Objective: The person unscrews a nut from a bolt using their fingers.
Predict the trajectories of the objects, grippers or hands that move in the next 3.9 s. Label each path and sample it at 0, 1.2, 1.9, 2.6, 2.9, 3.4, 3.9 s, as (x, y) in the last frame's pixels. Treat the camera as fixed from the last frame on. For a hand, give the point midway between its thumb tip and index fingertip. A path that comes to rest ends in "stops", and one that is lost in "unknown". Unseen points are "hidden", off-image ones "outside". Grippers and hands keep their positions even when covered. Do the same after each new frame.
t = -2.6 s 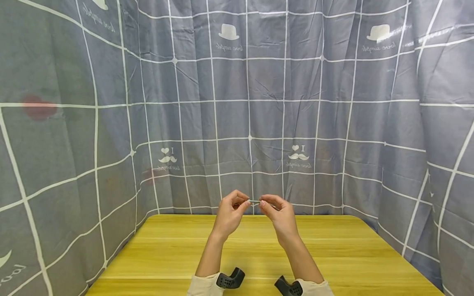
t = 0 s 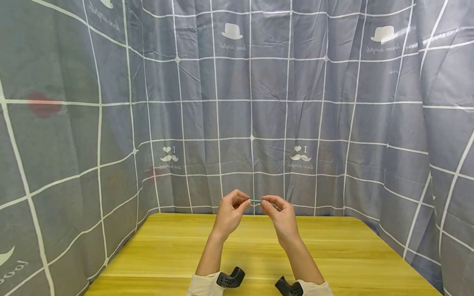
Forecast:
silver metal bolt: (254, 201) (254, 200) (251, 202) (233, 206) (232, 215) (230, 232) (226, 241)
small silver nut: (262, 201) (263, 200) (267, 203) (283, 207) (287, 213) (292, 229) (290, 243)
left hand: (248, 201) (247, 202) (242, 204) (226, 208) (224, 217) (223, 233) (219, 242)
right hand: (259, 202) (259, 201) (262, 204) (278, 209) (283, 214) (289, 231) (286, 245)

